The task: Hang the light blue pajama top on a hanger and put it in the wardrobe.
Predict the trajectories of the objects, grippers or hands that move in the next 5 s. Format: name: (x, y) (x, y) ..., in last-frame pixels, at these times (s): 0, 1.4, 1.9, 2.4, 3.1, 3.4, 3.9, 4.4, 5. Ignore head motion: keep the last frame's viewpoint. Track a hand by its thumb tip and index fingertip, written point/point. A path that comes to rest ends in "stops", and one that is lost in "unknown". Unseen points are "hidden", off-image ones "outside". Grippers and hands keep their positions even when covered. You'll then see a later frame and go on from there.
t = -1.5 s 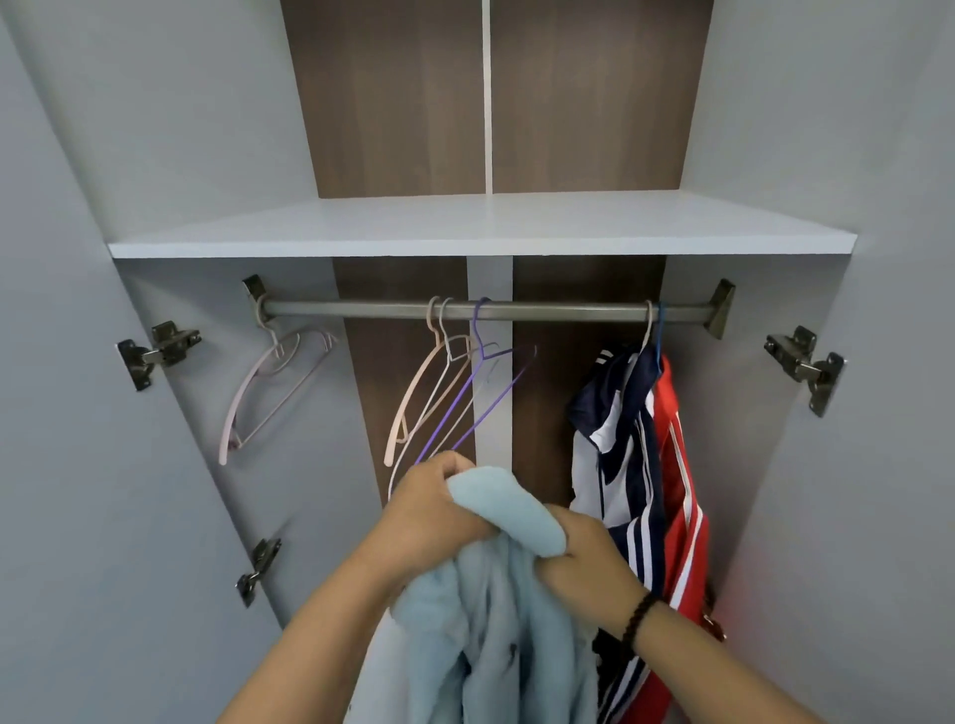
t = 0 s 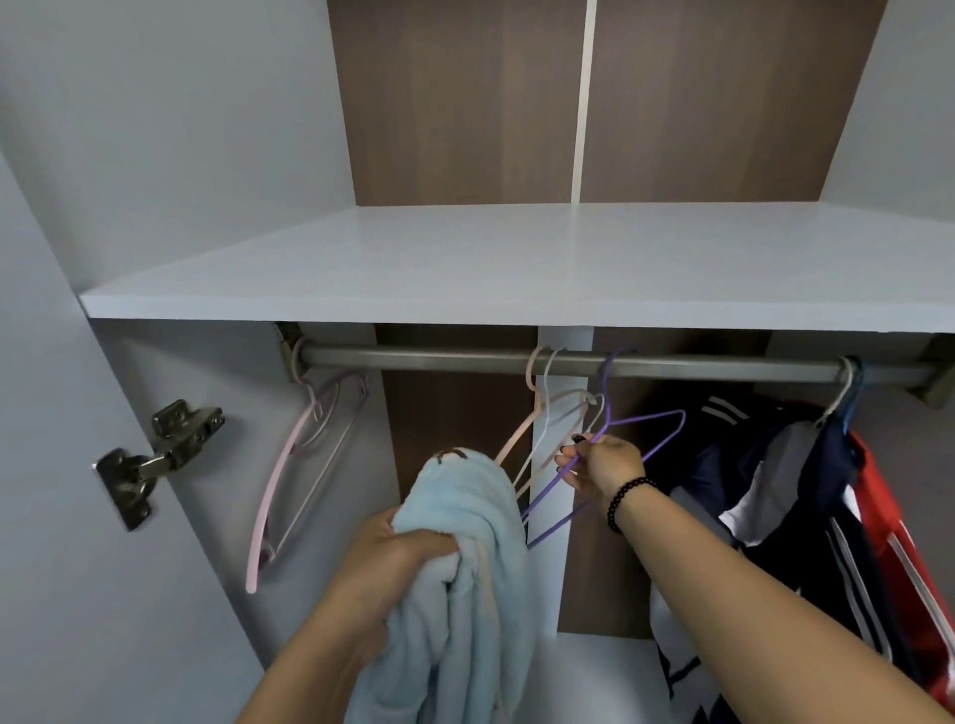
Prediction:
light blue pajama top: (455, 597) outside hidden hidden hidden hidden hidden hidden hidden
purple hanger: (604, 448) outside hidden hidden hidden hidden hidden hidden hidden
left hand: (460, 550)/(467, 526) outside outside unknown
right hand: (578, 448)/(573, 442) outside outside unknown

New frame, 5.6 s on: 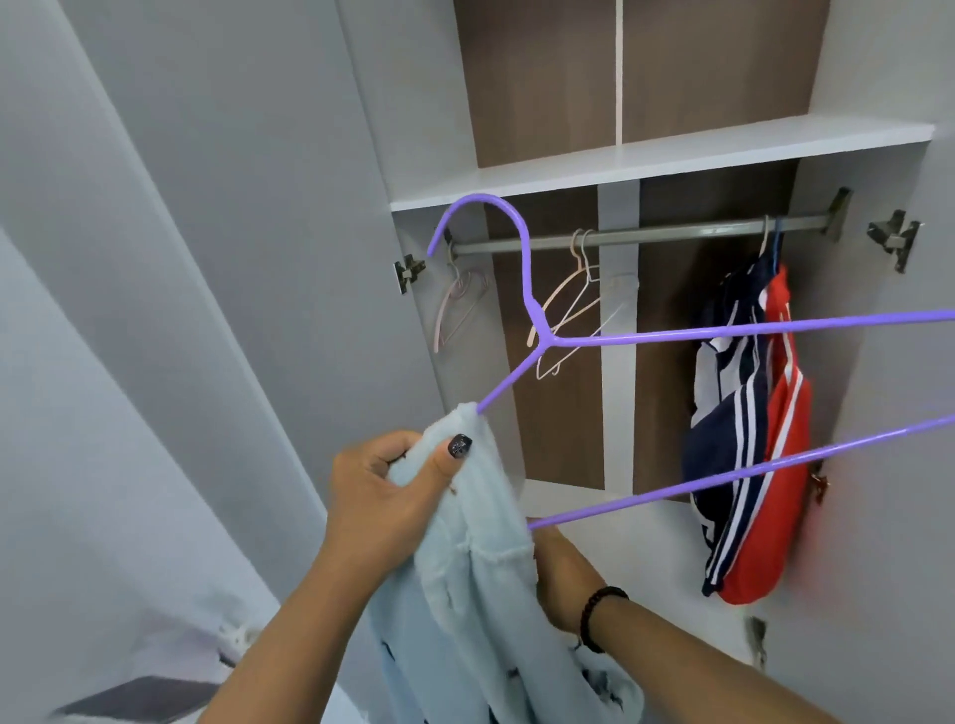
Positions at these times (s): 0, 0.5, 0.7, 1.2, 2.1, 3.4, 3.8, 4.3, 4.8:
light blue pajama top: (475, 597) (418, 609) (433, 585) (507, 556) (558, 544) (581, 530) (614, 493) (630, 513) (636, 529)
purple hanger: (560, 388) (410, 439) (395, 433) (450, 472) (537, 421) (623, 412) (690, 371) (662, 397) (626, 416)
left hand: (467, 436)/(448, 467) (296, 482)/(289, 507) (299, 490)/(275, 509) (342, 514)/(324, 506) (474, 479)/(454, 498) (535, 417)/(536, 410) (553, 392)/(564, 386) (611, 414)/(603, 402) (579, 424)/(586, 417)
right hand: (515, 569)/(505, 537) (553, 499)/(546, 498) (601, 475)/(593, 455) (684, 420)/(672, 420) (552, 439)/(583, 397) (626, 425)/(637, 434) (697, 396)/(712, 410) (685, 404)/(704, 418) (785, 395)/(825, 421)

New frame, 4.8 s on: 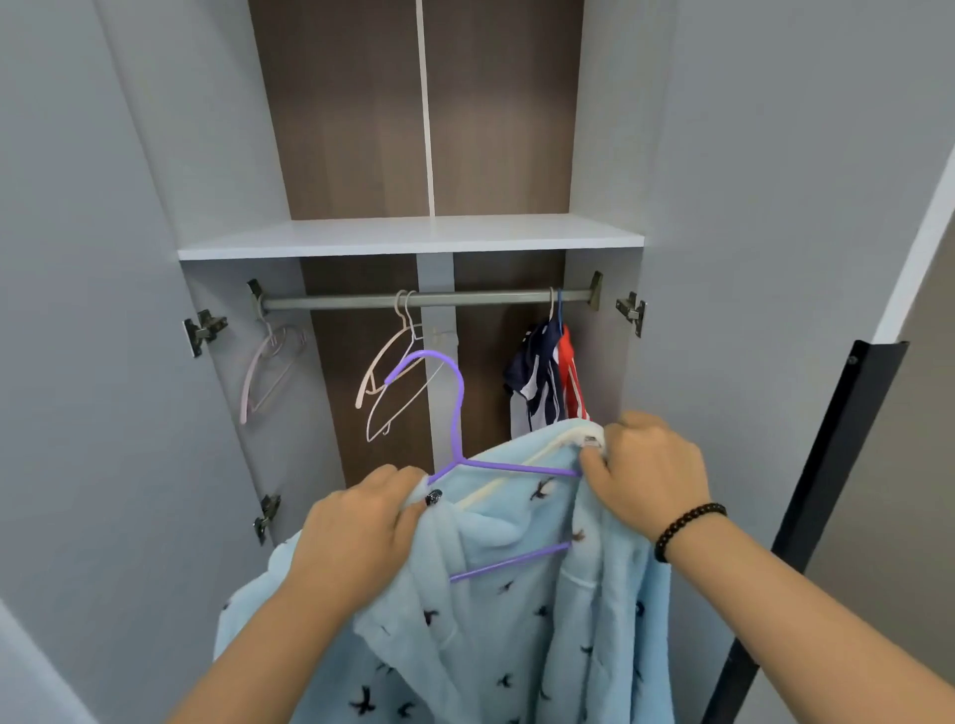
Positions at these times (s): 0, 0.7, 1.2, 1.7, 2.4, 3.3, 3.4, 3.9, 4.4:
light blue pajama top: (485, 597) (525, 621) (529, 631) (471, 650) (454, 606) (513, 424) (514, 415) (515, 405) (519, 401)
purple hanger: (466, 481) (480, 533) (469, 550) (468, 534) (443, 484) (510, 336) (509, 329) (502, 316) (499, 318)
left hand: (423, 499)/(427, 487) (483, 549)/(493, 574) (459, 526)/(433, 572) (475, 519)/(439, 554) (468, 485)/(439, 510) (471, 383)/(449, 359) (467, 375)/(437, 355) (470, 363)/(462, 355) (467, 375)/(453, 368)
right hand: (587, 444)/(616, 463) (589, 424)/(611, 432) (598, 427)/(620, 440) (539, 534)/(527, 467) (480, 497)/(471, 499) (532, 354)/(548, 370) (527, 346)/(544, 362) (518, 329)/(525, 338) (525, 339)/(535, 343)

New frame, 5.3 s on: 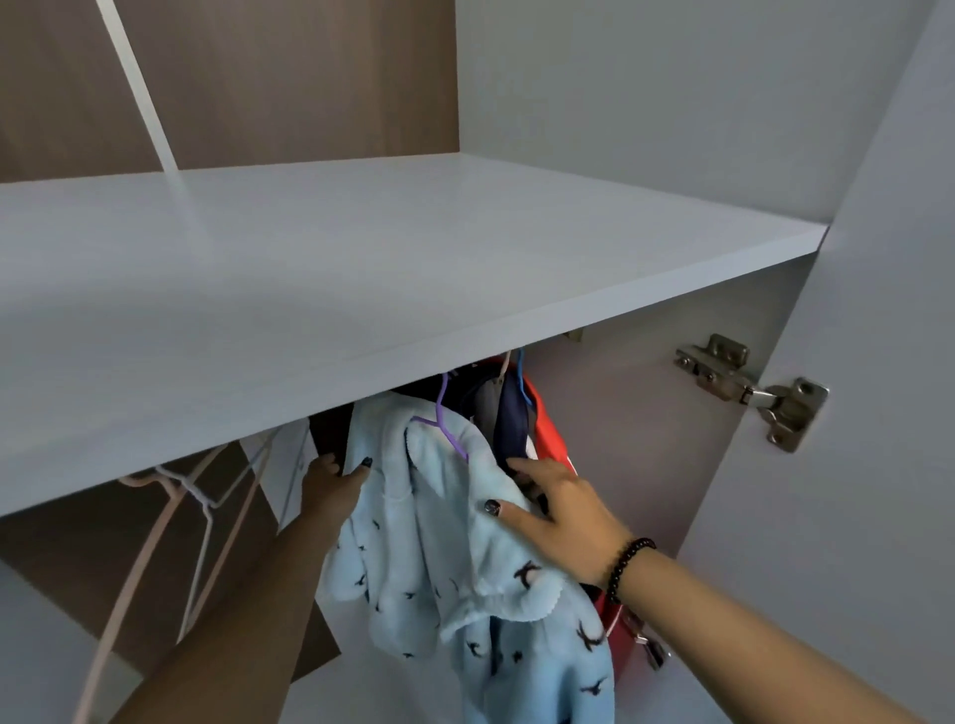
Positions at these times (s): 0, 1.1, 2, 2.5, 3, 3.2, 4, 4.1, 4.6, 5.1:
light blue pajama top: (463, 560) (472, 561) (451, 630) (463, 621) (423, 627) (419, 637) (449, 620) (445, 620) (417, 623) (426, 616)
left hand: (368, 466)/(352, 467) (372, 479)/(342, 462) (387, 623)/(388, 615) (372, 666)/(359, 666) (394, 690)/(389, 679) (395, 691)/(400, 680) (410, 684)/(394, 651) (407, 685)/(395, 657) (389, 683)/(373, 659) (418, 683)/(387, 649)
right hand: (494, 501)/(498, 477) (532, 584)/(538, 590) (515, 601)/(557, 641) (437, 620)/(453, 630) (429, 669)/(455, 661) (425, 659)/(424, 655) (422, 658)/(430, 653) (415, 655)/(426, 650) (414, 652)/(400, 648) (388, 667)/(410, 641)

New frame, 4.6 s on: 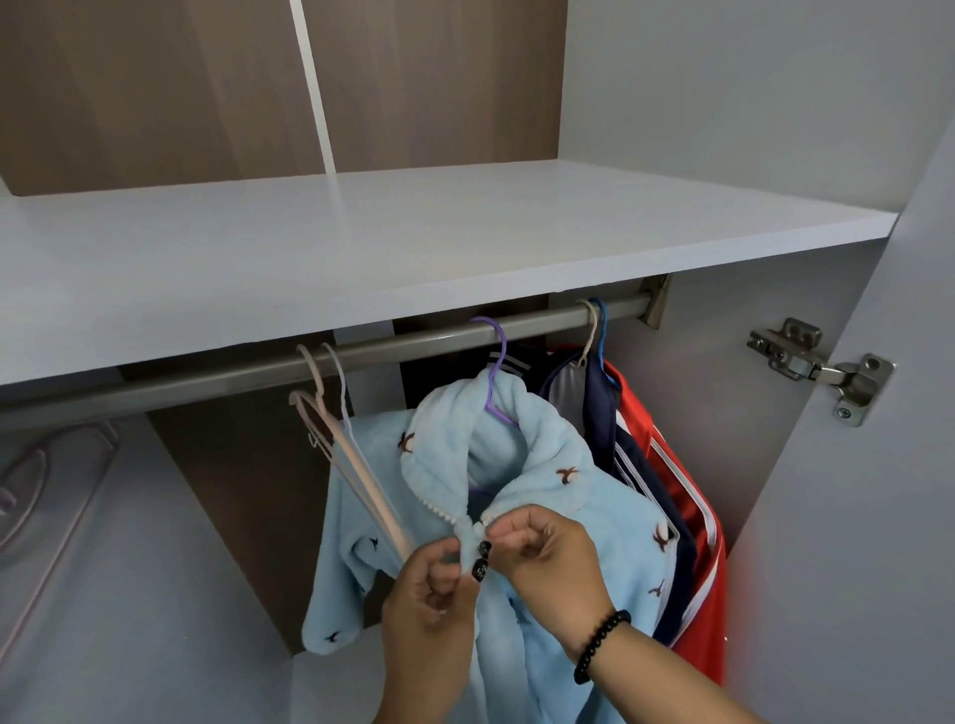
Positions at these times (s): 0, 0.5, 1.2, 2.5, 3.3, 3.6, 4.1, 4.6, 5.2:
light blue pajama top: (500, 530) (507, 527) (503, 529) (513, 533) (523, 548) (515, 544) (529, 523) (546, 526) (524, 528)
purple hanger: (492, 406) (492, 406) (492, 406) (492, 406) (492, 406) (492, 406) (492, 406) (492, 406) (490, 359)
left hand: (473, 575)/(465, 548) (496, 581)/(474, 547) (498, 586)/(498, 549) (483, 545)/(484, 575) (496, 549)/(508, 573) (467, 525)/(484, 518) (503, 395)/(507, 404) (494, 410)/(458, 383) (448, 399)/(453, 389)
right hand: (495, 552)/(487, 540) (476, 556)/(494, 539) (501, 563)/(508, 548) (509, 563)/(521, 546) (514, 630)/(528, 613) (588, 540)/(582, 530) (527, 423)/(545, 395) (540, 440)/(546, 434) (500, 439)/(507, 397)

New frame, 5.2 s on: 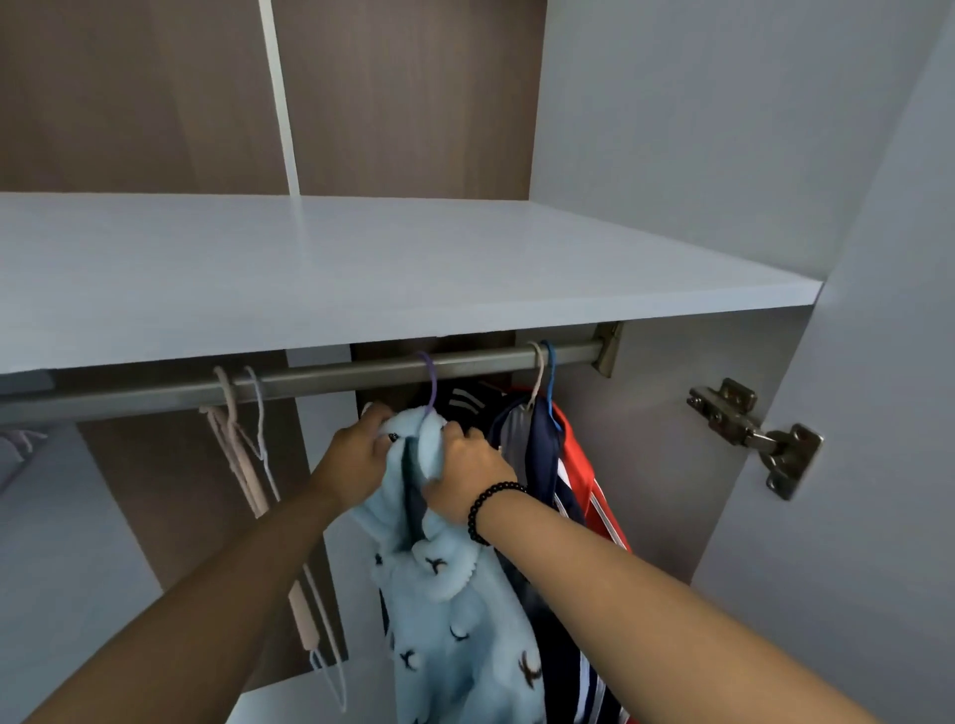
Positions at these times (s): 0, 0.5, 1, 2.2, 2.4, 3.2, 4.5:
light blue pajama top: (448, 582) (425, 567) (402, 558) (447, 577) (469, 568) (523, 549) outside
purple hanger: (431, 396) (406, 417) (395, 429) (455, 415) (510, 403) (533, 398) (533, 398)
left hand: (384, 435)/(392, 424) (404, 405)/(411, 402) (374, 441)/(387, 411) (430, 464)/(407, 422) (477, 451)/(471, 419) (397, 577)/(386, 527) outside
right hand: (430, 482)/(445, 436) (443, 471)/(450, 426) (478, 490)/(471, 474) (506, 499)/(527, 499) (546, 493)/(563, 499) (449, 572)/(459, 506) outside

